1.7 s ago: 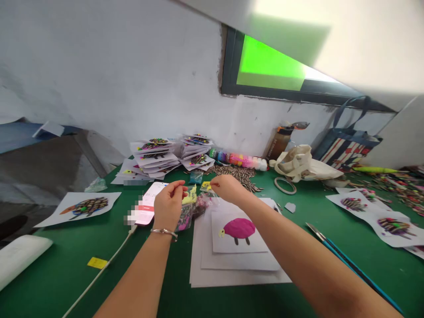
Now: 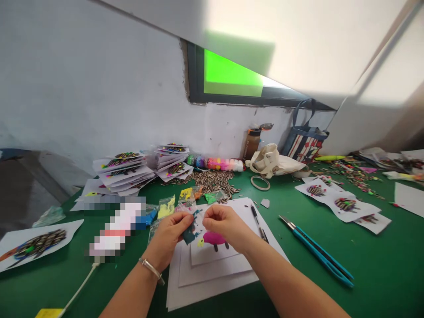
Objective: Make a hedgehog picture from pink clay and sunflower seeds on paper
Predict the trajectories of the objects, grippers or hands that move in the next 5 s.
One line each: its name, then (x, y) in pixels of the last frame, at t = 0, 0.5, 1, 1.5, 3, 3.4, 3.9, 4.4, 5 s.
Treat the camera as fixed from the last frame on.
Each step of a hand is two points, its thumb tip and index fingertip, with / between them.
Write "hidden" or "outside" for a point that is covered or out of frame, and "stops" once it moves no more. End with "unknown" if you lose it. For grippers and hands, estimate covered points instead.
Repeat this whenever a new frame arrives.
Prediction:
small plastic bag of teal clay: (195, 224) (192, 225) (190, 231) (188, 237) (196, 225) (202, 221) (199, 222) (197, 225) (197, 226)
left hand: (196, 214)/(196, 223) (195, 215)/(192, 224) (193, 214)/(189, 232) (193, 217)/(185, 235) (188, 210)/(190, 207) (205, 226)/(206, 227) (196, 222)/(197, 232) (194, 218)/(192, 206) (193, 215)/(189, 218)
right hand: (203, 222)/(206, 223) (203, 218)/(208, 230) (202, 230)/(211, 234) (200, 234)/(205, 235) (204, 222)/(211, 229) (201, 226)/(204, 233) (207, 222)/(213, 230) (206, 227)/(203, 227) (206, 224)/(202, 210)

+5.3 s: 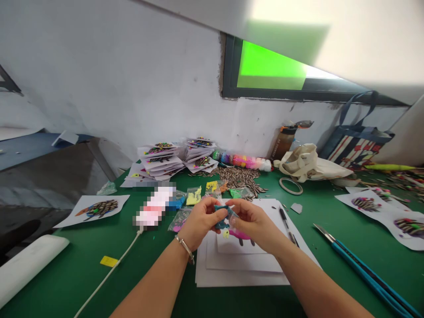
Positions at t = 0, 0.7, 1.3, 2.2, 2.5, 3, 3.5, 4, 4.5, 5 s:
small plastic bag of teal clay: (225, 217) (229, 221) (229, 225) (229, 225) (229, 226) (225, 222) stops
left hand: (228, 209)/(222, 207) (230, 210)/(226, 212) (233, 212)/(228, 217) (233, 211)/(227, 219) (234, 212)/(227, 220) (228, 206)/(223, 215) (227, 205)/(222, 212) (229, 205)/(224, 213) (233, 210)/(227, 219) (230, 207)/(225, 215)
right hand: (232, 218)/(227, 206) (234, 219)/(227, 208) (235, 222)/(226, 214) (234, 222)/(229, 221) (239, 222)/(233, 225) (235, 217)/(226, 215) (234, 216)/(226, 213) (235, 212)/(232, 207) (240, 209)/(234, 209) (236, 212)/(233, 210)

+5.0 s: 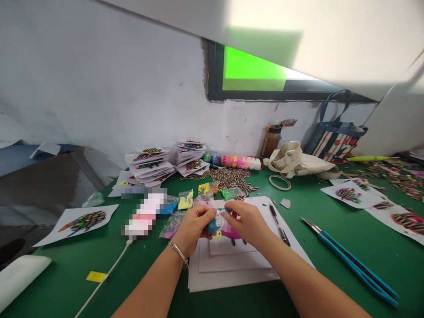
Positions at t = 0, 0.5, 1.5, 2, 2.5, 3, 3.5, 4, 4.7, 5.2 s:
small plastic bag of teal clay: (217, 223) (217, 222) (201, 208) stops
tiny piece of teal clay: hidden hidden (231, 201) (231, 203) (229, 203) hidden hidden hidden (251, 186) (249, 186)
left hand: (220, 209)/(216, 218) (220, 209)/(216, 218) (201, 198)/(199, 206) (201, 198)/(199, 206) (200, 198)/(198, 205) (199, 198)/(198, 204) (200, 198)/(198, 205) (199, 197)/(196, 203) stops
right hand: (227, 213)/(224, 211) (233, 214)/(224, 213) (235, 203)/(232, 202) (231, 205)/(233, 210) (232, 201)/(230, 206) (237, 195)/(237, 205) (235, 199)/(236, 207) (242, 193)/(240, 198) (253, 186)/(255, 193) (251, 188)/(251, 197)

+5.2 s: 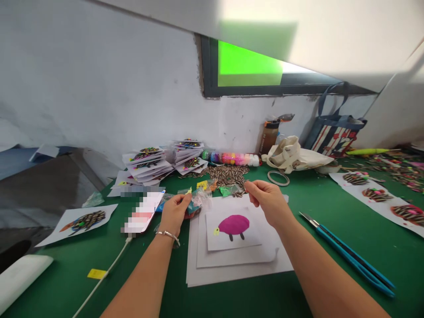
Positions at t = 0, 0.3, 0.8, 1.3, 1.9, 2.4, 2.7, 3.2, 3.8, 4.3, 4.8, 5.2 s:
tiny piece of teal clay: (244, 183) (240, 188) (232, 196) (225, 205) hidden hidden hidden hidden hidden hidden (214, 227) (214, 227)
right hand: (246, 184)/(247, 194) (245, 184)/(244, 188) (236, 192)/(235, 201) (227, 205)/(229, 214) (220, 222)/(211, 223) (217, 226)/(212, 232) (220, 228)/(213, 235) (216, 225)/(212, 228) (218, 225)/(213, 231) (221, 227)/(214, 234) (226, 221)/(216, 227) (238, 204)/(230, 207)

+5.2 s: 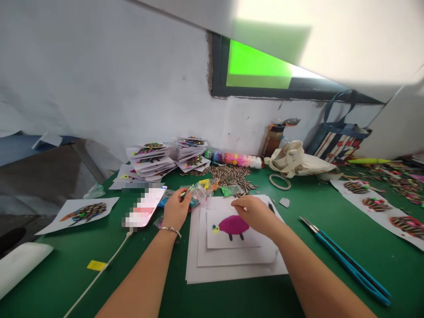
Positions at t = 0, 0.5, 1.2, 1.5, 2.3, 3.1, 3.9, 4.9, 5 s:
striped sunflower seed: hidden (244, 188) (233, 204) (221, 218) (221, 224) stops
pinch of striped sunflower seeds: hidden hidden hidden hidden hidden hidden (248, 185) (225, 223) (223, 225)
left hand: (192, 192)/(190, 190) (194, 193)/(194, 185) (205, 206)/(211, 202) (205, 217)/(219, 217) (206, 222)/(219, 226) (205, 222)/(219, 225) (207, 220)/(218, 221) stops
right hand: (240, 204)/(232, 206) (248, 190)/(245, 192) (238, 207)/(232, 205) (230, 216)/(222, 220) (228, 221)/(225, 229) (236, 207)/(230, 205) (250, 186)/(248, 188) (229, 224)/(223, 228) (228, 224)/(222, 228)

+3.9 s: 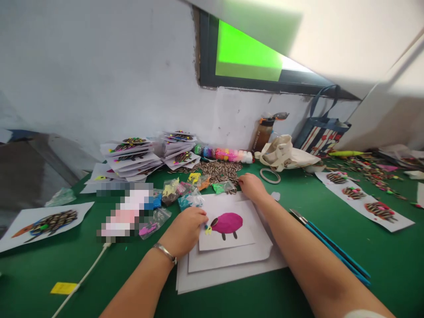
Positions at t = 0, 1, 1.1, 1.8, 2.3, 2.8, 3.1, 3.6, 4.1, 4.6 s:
pinch of striped sunflower seeds: (239, 182) (217, 224) (215, 226) stops
left hand: (198, 222)/(210, 222) (198, 223)/(211, 224) (199, 223)/(211, 223) (200, 224)/(211, 223) (199, 225)/(211, 226) (200, 227)/(213, 229) (200, 228)/(212, 231) (203, 230)/(211, 235) stops
right hand: (242, 182)/(239, 185) (222, 225)/(216, 229) (221, 225)/(215, 230) (218, 224)/(216, 231) (221, 223)/(218, 228) (220, 224)/(219, 230) (220, 225)/(219, 231) (224, 222)/(215, 223) (217, 220)/(218, 229) (218, 218)/(215, 224)

